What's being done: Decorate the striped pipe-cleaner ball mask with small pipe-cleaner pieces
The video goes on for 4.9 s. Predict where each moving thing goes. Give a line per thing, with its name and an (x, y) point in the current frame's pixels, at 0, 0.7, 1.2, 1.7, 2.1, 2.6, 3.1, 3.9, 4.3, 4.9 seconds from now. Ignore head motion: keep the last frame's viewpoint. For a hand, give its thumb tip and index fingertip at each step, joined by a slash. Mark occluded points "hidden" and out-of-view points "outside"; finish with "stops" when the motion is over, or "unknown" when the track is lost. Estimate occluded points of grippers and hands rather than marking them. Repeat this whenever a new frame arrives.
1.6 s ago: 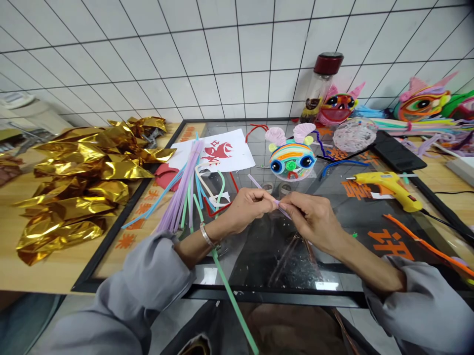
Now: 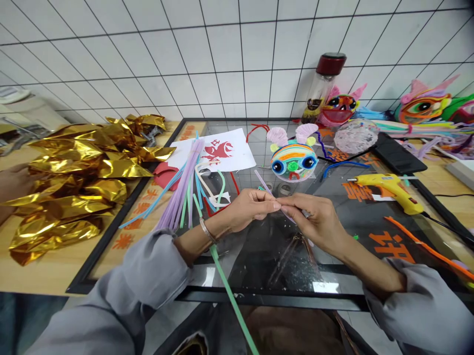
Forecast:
lavender pipe cleaner: (277, 202) (289, 200) (285, 200) (287, 207) (289, 206) (291, 207) (289, 203) (290, 206) (292, 211) (294, 205)
teal pipe cleaner: hidden hidden hidden hidden (306, 194) (305, 192) (308, 193) (312, 196) (321, 199) (300, 189)
left hand: (286, 206)/(277, 211) (283, 199)/(276, 204) (284, 198)/(281, 205) (287, 206)/(276, 213) (281, 198)/(275, 202) (284, 202)/(279, 207) (281, 199)/(282, 211) (282, 198)/(278, 205) (284, 203)/(281, 208) (290, 201)/(284, 211)

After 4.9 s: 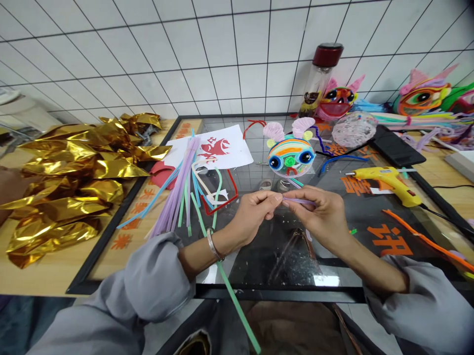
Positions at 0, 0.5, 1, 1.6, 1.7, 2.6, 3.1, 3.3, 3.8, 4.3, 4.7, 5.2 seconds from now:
lavender pipe cleaner: (292, 200) (295, 206) (290, 187) (284, 199) (284, 199) (300, 196) (293, 196) (294, 196) (292, 201) (290, 198) (295, 201) (295, 198)
teal pipe cleaner: (298, 184) (301, 184) (335, 197) (389, 217) stops
left hand: (287, 197)/(282, 207) (289, 210)/(280, 217) (263, 177)/(255, 183) (273, 192)/(269, 195) (278, 193)/(275, 197) (294, 190)/(289, 197) (294, 192)/(289, 198) (295, 193)/(289, 201) (294, 199)/(287, 210) (285, 192)/(283, 198) (292, 195)/(289, 199) (295, 195)/(292, 201)
right hand: (286, 201)/(282, 200) (285, 210)/(281, 210) (304, 193)/(299, 198) (291, 204)/(278, 183) (284, 205)/(275, 186) (296, 198)/(291, 197) (294, 201)/(291, 197) (293, 201)/(292, 199) (292, 205)/(287, 201) (292, 204)/(286, 194) (291, 201)/(292, 201) (294, 199)/(295, 200)

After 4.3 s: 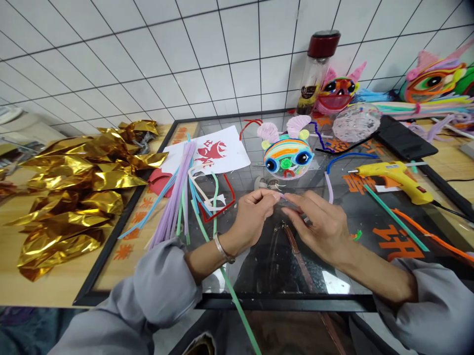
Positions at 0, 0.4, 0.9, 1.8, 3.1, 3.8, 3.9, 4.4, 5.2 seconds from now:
lavender pipe cleaner: (287, 202) (293, 206) (292, 202) (295, 216) (293, 208) (300, 214) (298, 211) (291, 208) (295, 201)
left hand: (282, 197)/(280, 202) (289, 199)/(287, 203) (292, 199)/(290, 205) (292, 216)/(279, 225) (288, 202)/(283, 212) (294, 215)/(283, 223) (292, 209)/(282, 219) (288, 203)/(281, 212) (295, 195)/(288, 204)
right hand: (289, 209)/(283, 199) (288, 206)/(290, 205) (291, 203)/(293, 204) (291, 217)/(282, 215) (287, 209)/(287, 208) (288, 219)/(285, 216) (289, 216)/(285, 209) (289, 212)/(288, 214) (294, 202)/(293, 205)

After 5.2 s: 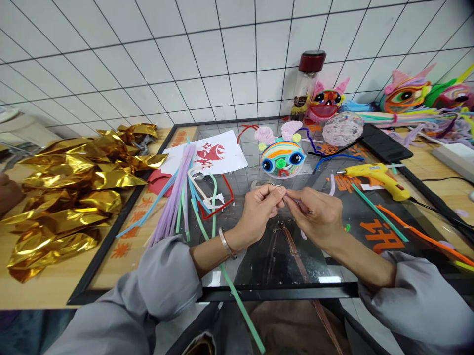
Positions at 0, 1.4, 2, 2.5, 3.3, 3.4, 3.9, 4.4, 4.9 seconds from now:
left hand: (289, 190)/(283, 199) (285, 197)/(281, 203) (281, 197)/(278, 205) (282, 197)/(279, 204) (281, 196)/(278, 206) (281, 197)/(278, 206) (286, 199)/(278, 207) (284, 198)/(277, 207) (281, 198)/(275, 204)

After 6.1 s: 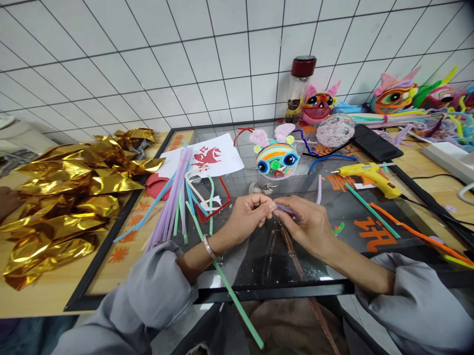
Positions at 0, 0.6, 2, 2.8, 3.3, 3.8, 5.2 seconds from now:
lavender pipe cleaner: (284, 208) (282, 205) (291, 230) (282, 193) (272, 195) (274, 195) (277, 202)
striped pipe-cleaner ball mask: (277, 161) (277, 161) (277, 161) (274, 157) (261, 167) stops
left hand: (278, 204)/(272, 214) (279, 202)/(275, 211) (268, 197)/(266, 202) (262, 176)/(258, 182) (249, 183)/(250, 186) (250, 183)/(251, 186) (254, 190)/(255, 194)
right hand: (278, 211)/(274, 206) (281, 207)/(275, 206) (310, 173)/(306, 168) (292, 150)/(289, 159) (280, 160)/(273, 166) (281, 161)/(274, 167) (289, 175)/(290, 175)

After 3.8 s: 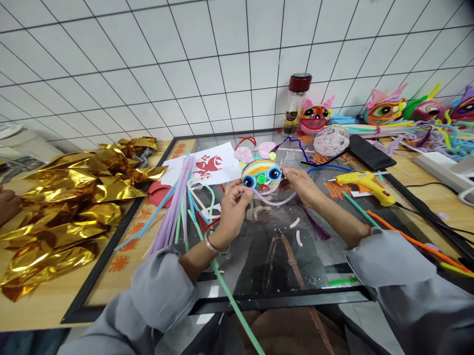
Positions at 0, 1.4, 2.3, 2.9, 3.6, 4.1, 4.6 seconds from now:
lavender pipe cleaner: (274, 203) (277, 210) (290, 223) (281, 207) (283, 198) stops
red-handled scissors: hidden (287, 179) (307, 165) (294, 233) (290, 219) (291, 222) (294, 227)
left hand: (250, 191)/(251, 194) (255, 198)/(256, 202) (267, 205)/(265, 214) (257, 196)/(256, 202) (261, 200)/(259, 210) (269, 208)/(267, 216) (273, 213)/(267, 222)
right hand: (280, 170)/(273, 176) (288, 183)/(289, 182) (295, 170)/(300, 159) (292, 261)/(281, 241) (277, 229)/(276, 221) (275, 231)/(275, 224) (278, 236)/(281, 233)

